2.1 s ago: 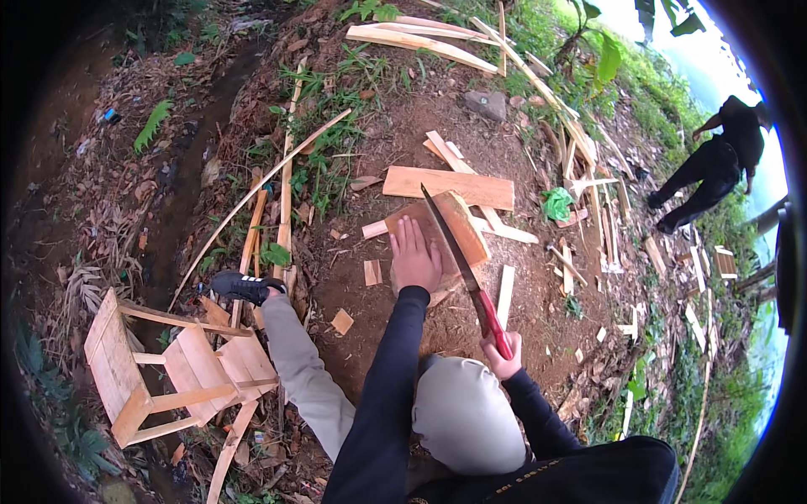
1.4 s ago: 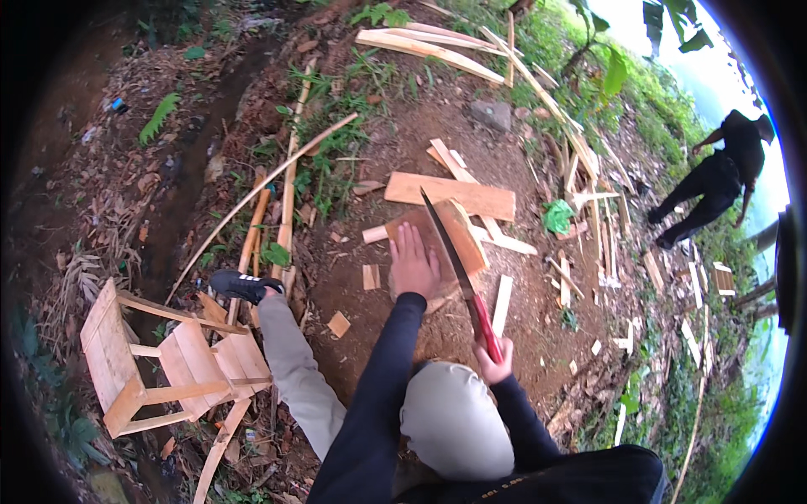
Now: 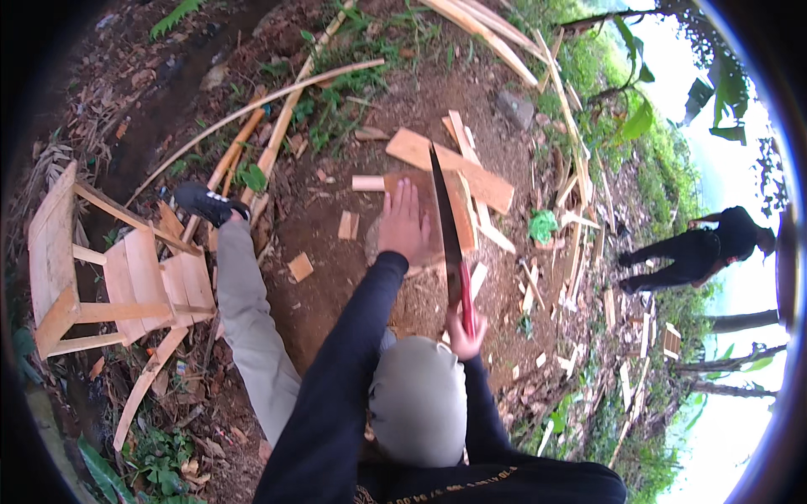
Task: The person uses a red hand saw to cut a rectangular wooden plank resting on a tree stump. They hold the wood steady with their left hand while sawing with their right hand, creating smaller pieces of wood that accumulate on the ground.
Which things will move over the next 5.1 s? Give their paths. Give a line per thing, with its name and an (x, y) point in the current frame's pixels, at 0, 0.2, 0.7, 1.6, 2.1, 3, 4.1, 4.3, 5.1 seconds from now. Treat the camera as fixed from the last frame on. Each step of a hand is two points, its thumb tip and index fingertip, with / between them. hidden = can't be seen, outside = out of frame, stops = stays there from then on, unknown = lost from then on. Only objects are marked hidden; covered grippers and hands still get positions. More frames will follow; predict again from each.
red-handled hand saw: (455, 249) (460, 218) (458, 251) (462, 242) (458, 238) (459, 259) (457, 254) (452, 251) (456, 271)
right hand: (451, 310)/(454, 321) (449, 281)/(455, 284) (452, 320)/(455, 328) (455, 309)/(460, 320) (460, 303)/(465, 310) (452, 334)/(457, 340) (454, 327)/(460, 339) (452, 316)/(455, 329) (451, 336)/(454, 347)

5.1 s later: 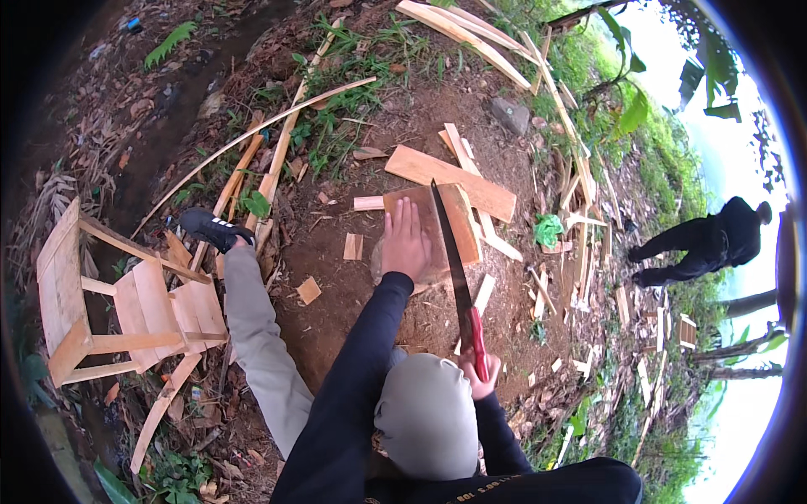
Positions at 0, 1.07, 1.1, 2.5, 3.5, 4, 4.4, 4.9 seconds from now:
red-handled hand saw: (460, 283) (459, 278) (461, 277) (561, 289) (534, 274) (476, 262) (460, 266) (460, 252)
short wide wooden plank: (434, 229) (430, 233) (433, 232) (394, 154) (414, 204) (441, 232) stops
left hand: (423, 233)/(412, 203) (421, 233)/(409, 203) (422, 231)/(410, 200) (387, 125)/(368, 141) (384, 191)/(358, 180) (432, 237)/(424, 209) stops
right hand: (460, 348)/(464, 359) (460, 337)/(460, 335) (462, 345)/(462, 344) (546, 346)/(540, 358) (538, 337)/(526, 349) (479, 322)/(476, 331) (463, 327)/(463, 338) (461, 313)/(458, 320)

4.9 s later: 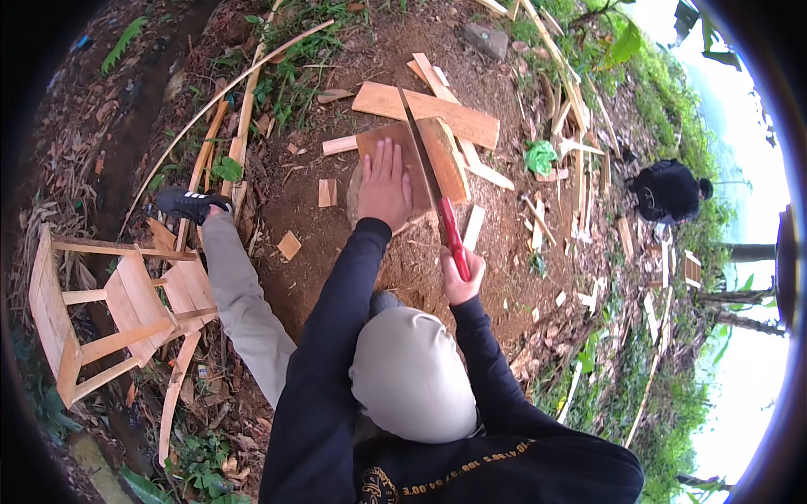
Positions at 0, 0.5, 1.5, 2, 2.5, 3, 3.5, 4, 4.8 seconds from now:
red-handled hand saw: (436, 186) (444, 222) (432, 199) (431, 193) (438, 195) (435, 198) (437, 201) (435, 201) (444, 201)
left hand: (406, 176)/(396, 145) (405, 177)/(395, 147) (371, 160)/(375, 146) (405, 199)/(391, 161) (380, 175)/(388, 151) (395, 206)/(385, 134) (396, 199)/(385, 134) (397, 198)/(393, 132) (398, 202)/(393, 129)
right hand: (444, 253)/(442, 261) (452, 290)/(449, 294) (434, 265)/(439, 275) (434, 263)/(436, 270) (443, 258)/(444, 261) (436, 265)/(444, 265) (440, 262)/(443, 272) (421, 272)/(436, 277) (450, 256)/(455, 272)

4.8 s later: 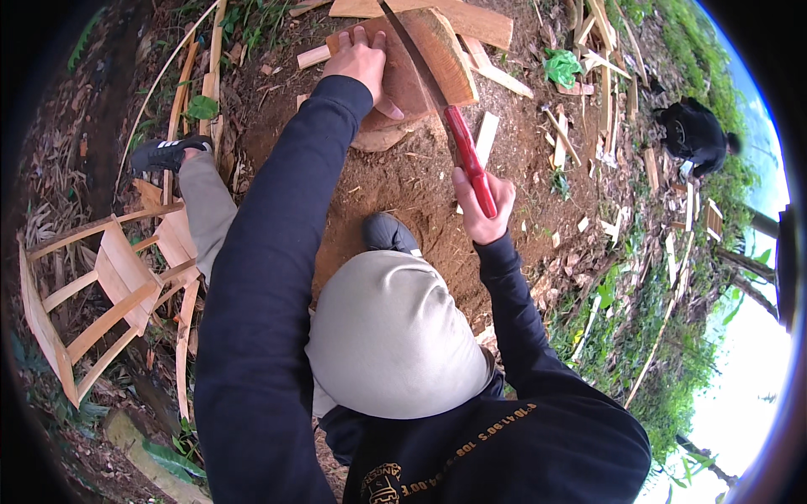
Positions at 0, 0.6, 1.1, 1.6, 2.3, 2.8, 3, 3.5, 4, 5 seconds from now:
red-handled hand saw: (444, 103) (440, 106) (437, 114) (434, 95) (431, 95) (441, 114) (428, 98) (441, 108) (430, 98) (461, 102)
left hand: (390, 109)/(377, 28) (387, 93)/(377, 29) (387, 102)/(376, 30) unknown
right hand: (454, 171)/(461, 191) (449, 177)/(456, 195) (444, 189)/(452, 203) (449, 177)/(453, 191) (447, 182)/(449, 191) (459, 204)/(461, 217) (444, 187)/(448, 198) (455, 194)/(459, 207) (446, 183)/(453, 201) (465, 196)/(471, 208)

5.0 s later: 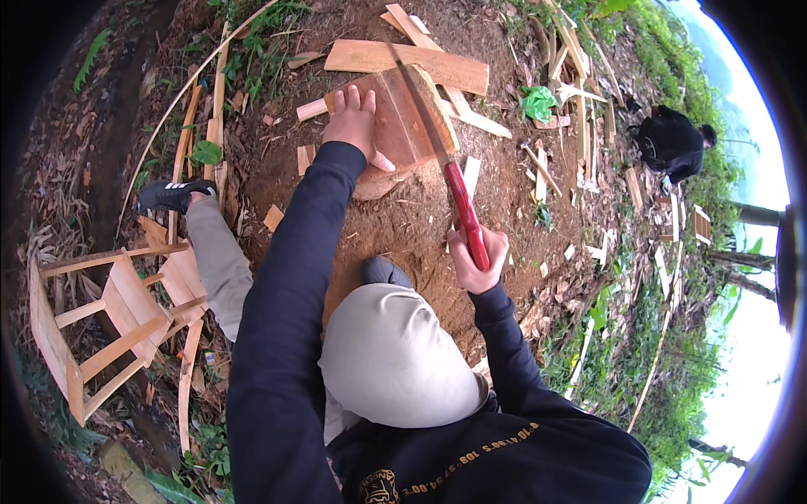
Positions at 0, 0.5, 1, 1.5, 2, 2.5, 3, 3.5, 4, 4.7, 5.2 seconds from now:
red-handled hand saw: (444, 154) (424, 157) (423, 158) (424, 158) (421, 165) (417, 167) (414, 161) (432, 166) (417, 153) (422, 161) (417, 152)
left hand: (384, 169)/(369, 91) (382, 159)/(370, 89) (385, 161)/(370, 88) (384, 160)/(369, 87) (368, 139)/(370, 94) (375, 167)/(362, 93) (379, 169)/(363, 93) (379, 114)/(374, 90) (380, 162)/(363, 96) (371, 135)/(368, 95) (383, 158)/(368, 90)
right hand: (452, 237)/(457, 247) (441, 238)/(443, 247) (438, 238)/(444, 247) (440, 236)/(445, 246) (432, 247)/(435, 251) (437, 254)/(438, 258) (430, 234)/(436, 243) (451, 251)/(452, 260) (437, 235)/(440, 247) (440, 244)/(445, 252) (439, 234)/(442, 243)

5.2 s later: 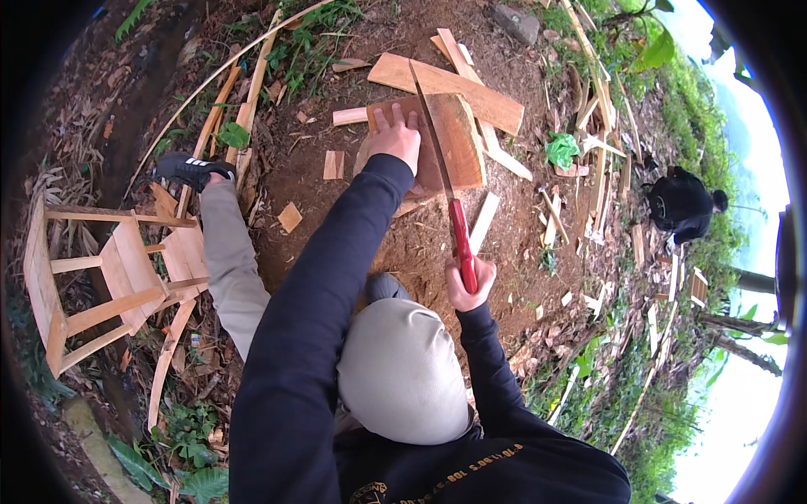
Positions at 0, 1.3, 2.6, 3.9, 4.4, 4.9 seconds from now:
red-handled hand saw: (445, 179) (452, 202) (450, 198) (460, 210) (449, 180) (455, 207)
left hand: (409, 178)/(408, 109) (408, 171)/(406, 104) (406, 152)/(404, 109) (416, 160)/(414, 110) (408, 173)/(409, 111) (408, 166)/(410, 106)
right hand: (452, 262)/(453, 271) (455, 278)/(459, 291) (459, 271)/(458, 282) (461, 278)/(460, 278) (452, 267)/(450, 274) (456, 279)/(456, 280)

